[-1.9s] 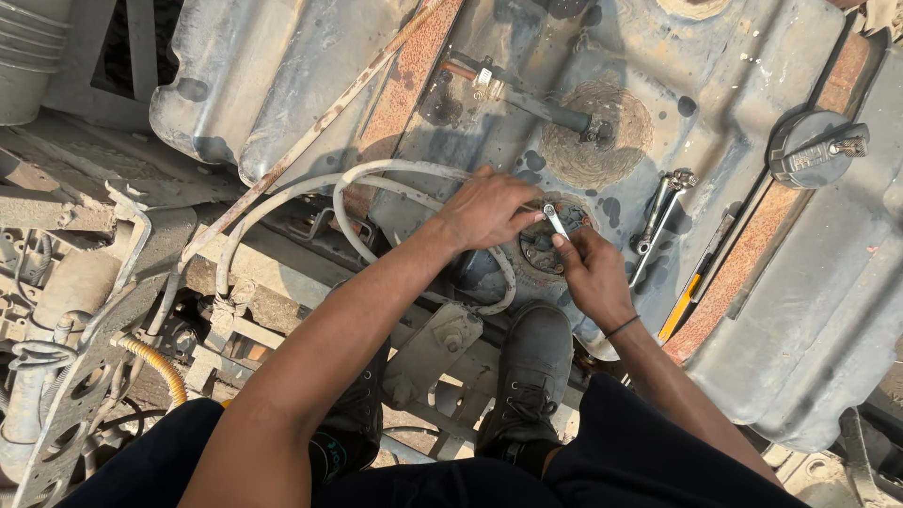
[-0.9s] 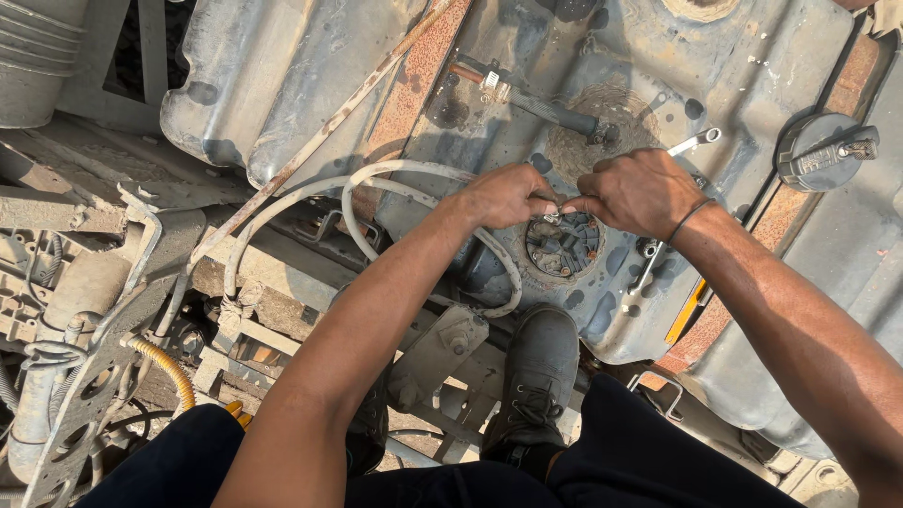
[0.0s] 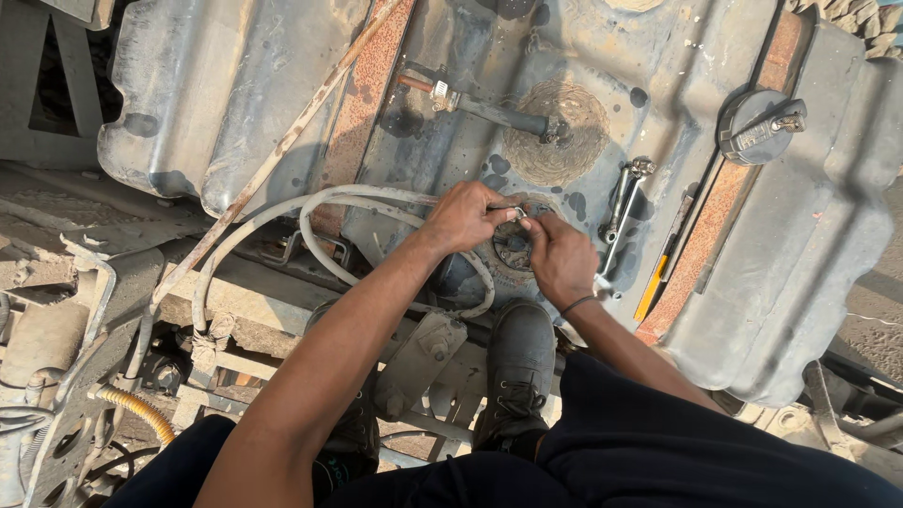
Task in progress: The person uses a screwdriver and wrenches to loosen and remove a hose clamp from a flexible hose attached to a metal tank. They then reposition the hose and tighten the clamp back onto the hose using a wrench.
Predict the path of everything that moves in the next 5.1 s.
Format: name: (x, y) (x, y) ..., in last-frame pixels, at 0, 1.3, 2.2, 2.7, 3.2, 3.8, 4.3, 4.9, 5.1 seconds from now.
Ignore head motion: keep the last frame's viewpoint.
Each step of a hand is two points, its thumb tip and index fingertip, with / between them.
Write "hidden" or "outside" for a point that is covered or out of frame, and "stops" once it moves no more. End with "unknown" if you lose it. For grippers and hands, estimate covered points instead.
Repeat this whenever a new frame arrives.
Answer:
silver ring wrench: (560, 254) (515, 250) (560, 141) (583, 162) (589, 185) (596, 191) (558, 261) (555, 262) (549, 266)
left hand: (513, 215)/(516, 204) (513, 224)/(522, 212) (516, 227)/(524, 208) (513, 221)/(520, 196) (515, 218)/(515, 201) (515, 212)/(514, 202) (517, 212)/(518, 205) (532, 217)/(524, 210) (533, 217)/(526, 208)
right hand: (524, 216)/(534, 227) (508, 252)/(501, 264) (530, 205)/(552, 172) (540, 194)/(560, 185) (537, 206)/(568, 203) (534, 207)/(565, 209) (529, 224)/(542, 248) (552, 257)/(551, 289) (548, 258)/(547, 291)

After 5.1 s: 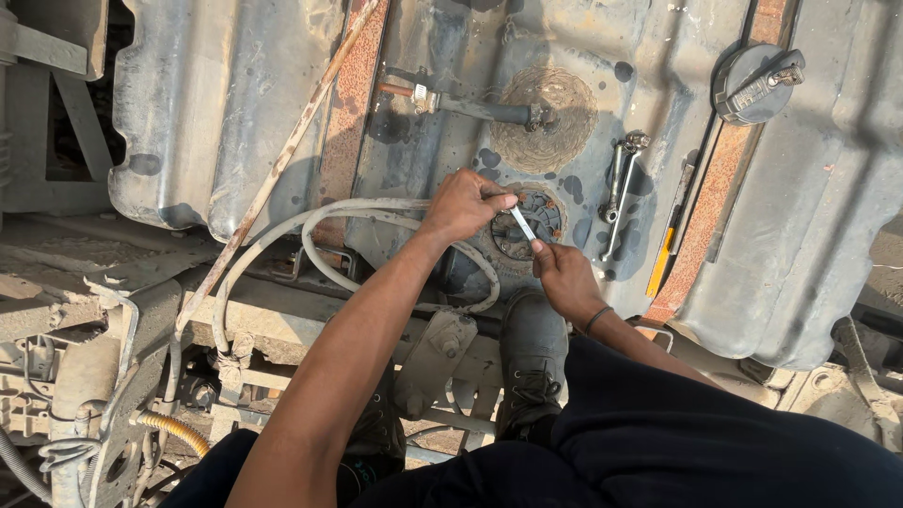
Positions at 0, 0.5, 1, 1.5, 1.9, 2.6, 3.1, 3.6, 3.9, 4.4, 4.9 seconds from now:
silver ring wrench: (539, 247) (482, 259) (501, 269) (569, 245) (606, 263) (579, 263) (567, 235) (566, 244) stops
long rust-stained hose: (275, 172) (275, 172) (275, 172) (275, 172) (275, 172) (275, 172) (275, 172) (275, 172) (275, 172) (254, 156) (302, 87)
left hand: (515, 201)/(508, 193) (512, 194)/(505, 195) (481, 208)/(491, 195) (471, 214)/(475, 199) (452, 199)/(453, 180) (455, 198)/(454, 180) (456, 198)/(452, 181) (450, 190)/(447, 173) (361, 150)/(349, 135) (304, 122)/(285, 81) (356, 53)/(348, 2)
right hand: (536, 239)/(541, 272) (487, 241)/(468, 263) (508, 249)/(497, 267) (556, 216)/(559, 239) (606, 240)/(599, 253) (579, 237)/(576, 240) (574, 230)/(579, 224) (624, 177)/(633, 176) (612, 178)/(624, 176) (601, 198)/(612, 197) (612, 204)/(618, 202)

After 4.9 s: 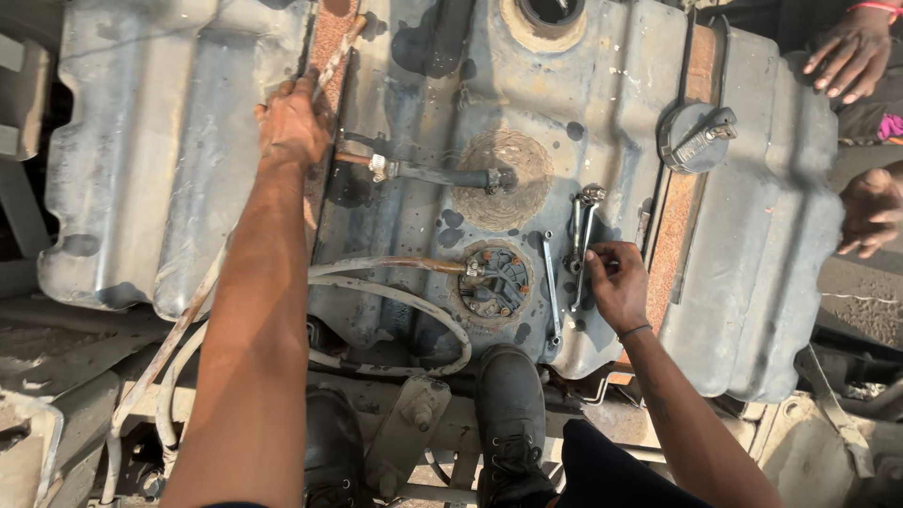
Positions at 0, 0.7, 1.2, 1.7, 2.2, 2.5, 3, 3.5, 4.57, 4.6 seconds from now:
long rust-stained hose: (268, 162) (252, 151) (402, 316) (437, 356) (425, 339) (429, 343) (423, 346) (448, 357) (439, 370) (436, 371)
small metal hose clamp: (593, 193) (591, 210) (626, 246) (609, 269) (612, 272) (603, 268) (596, 264) (607, 273) (498, 315) (499, 310)
left hand: (322, 119)/(310, 70) (282, 86)/(271, 58) (447, 294)/(456, 254) (485, 340)/(491, 296) (479, 337)/(485, 298) (484, 331)/(488, 294) (485, 332)/(489, 292) (496, 340)/(512, 299) (510, 379)/(540, 320) (516, 381)/(544, 321)
right hand: (590, 255)/(595, 251) (593, 223)/(592, 205) (645, 281)/(650, 255) (623, 305)/(633, 261) (622, 287)/(623, 279) (632, 281)/(625, 281) (616, 284)/(619, 286) (611, 303)/(623, 294) (506, 338)/(506, 327) (503, 333)/(503, 327)

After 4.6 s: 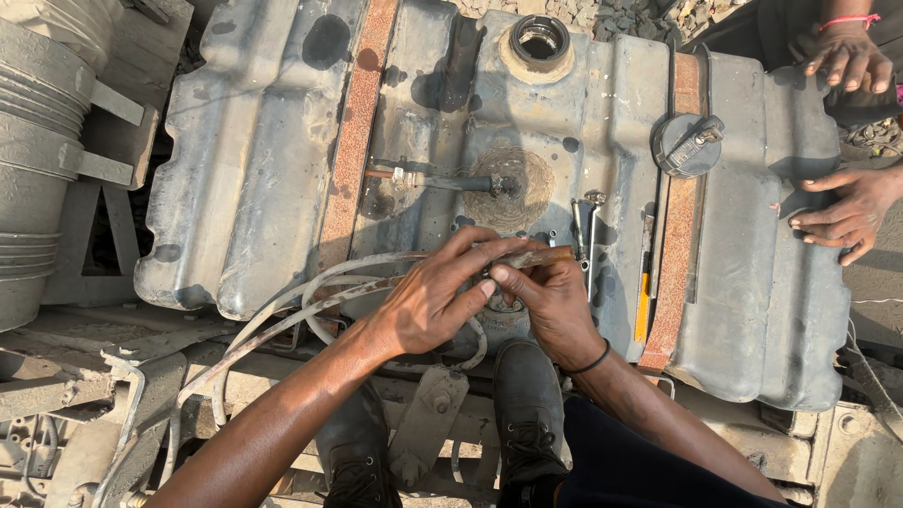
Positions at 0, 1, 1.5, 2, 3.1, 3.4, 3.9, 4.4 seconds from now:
long rust-stained hose: (430, 278) (287, 201) (229, 153) (244, 182) (253, 162) (245, 162) (233, 165) (243, 169)
small metal hose clamp: (499, 265) (314, 172) (246, 138) hidden hidden hidden hidden hidden
left hand: (494, 285)/(519, 243) (392, 236)/(399, 210) (332, 170)/(327, 156) (340, 167)/(334, 176) (356, 168)/(351, 180) (361, 169)/(350, 183) (348, 181)/(346, 175) (352, 194)/(342, 193)
right hand: (497, 273)/(498, 271) (431, 204)/(434, 202) (395, 178)/(386, 168) (381, 175)/(377, 165) (385, 175)/(380, 168) (385, 176)/(381, 171) (405, 185)/(424, 177) (406, 189)/(427, 182)

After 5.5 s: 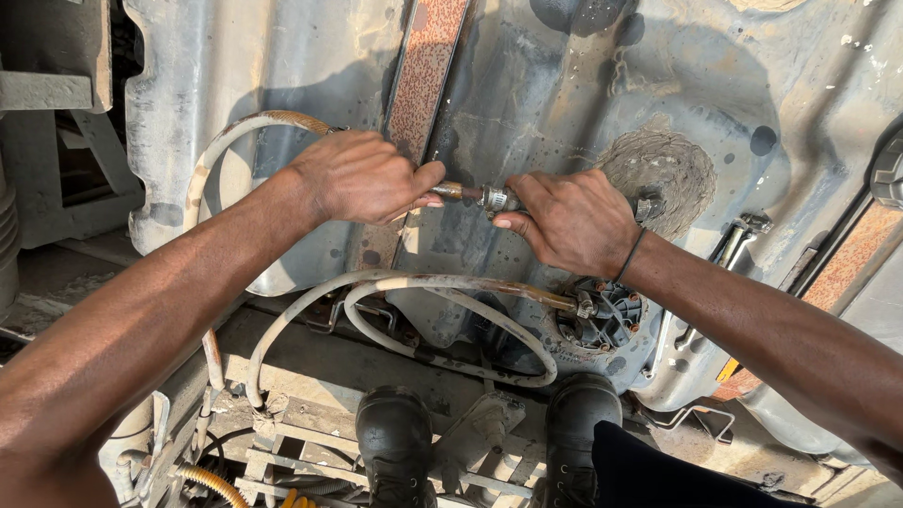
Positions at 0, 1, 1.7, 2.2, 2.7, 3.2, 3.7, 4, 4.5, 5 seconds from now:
long rust-stained hose: (268, 119) (234, 139) (231, 120) (251, 160) (251, 143) (265, 132) (280, 123) (255, 146) (235, 161) (255, 139)
left hand: (435, 204)/(409, 180) (333, 104)/(351, 124) (348, 89)/(364, 132) (431, 208)/(427, 165) (428, 200)/(403, 181) (447, 217)/(410, 197) (461, 217)/(425, 189) (475, 217)/(445, 187) (434, 207)/(411, 204) (429, 205)/(405, 195)
right hand: (497, 225)/(519, 195) (498, 226)/(521, 197) (504, 223)/(523, 197) (510, 227)/(532, 202) (509, 228)/(523, 197) (507, 228)/(518, 194) (498, 226)/(515, 194) (509, 224)/(524, 190) (515, 228)/(528, 191) (519, 229)/(529, 189)

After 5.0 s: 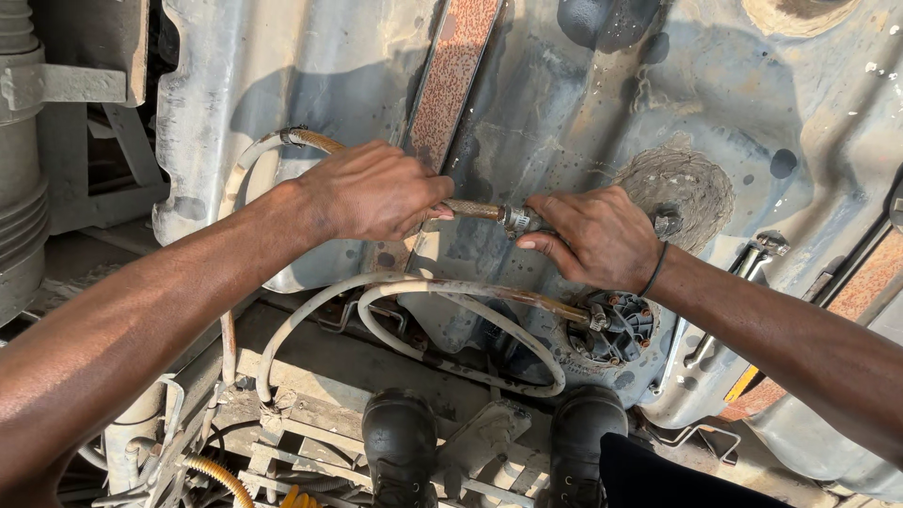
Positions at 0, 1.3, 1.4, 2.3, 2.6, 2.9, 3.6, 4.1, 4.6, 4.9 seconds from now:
long rust-stained hose: (268, 143) (287, 167) (278, 167) (316, 140) (320, 119) (307, 121) (276, 153) (273, 157) (295, 154) (292, 160)
small metal hose clamp: (286, 137) hidden hidden hidden hidden hidden hidden (409, 226) (436, 224) (434, 235)
left hand: (436, 213)/(412, 202) (408, 217)/(417, 149) (324, 231)/(332, 168) (335, 171)/(326, 115) (338, 138)/(338, 112) (325, 136)/(320, 108) (317, 182)/(303, 119) (429, 212)/(448, 175) (450, 209)/(465, 176) (449, 216)/(462, 185)
right hand: (523, 241)/(535, 202) (527, 237)/(551, 187) (534, 242)/(561, 188) outside outside outside outside outside outside outside

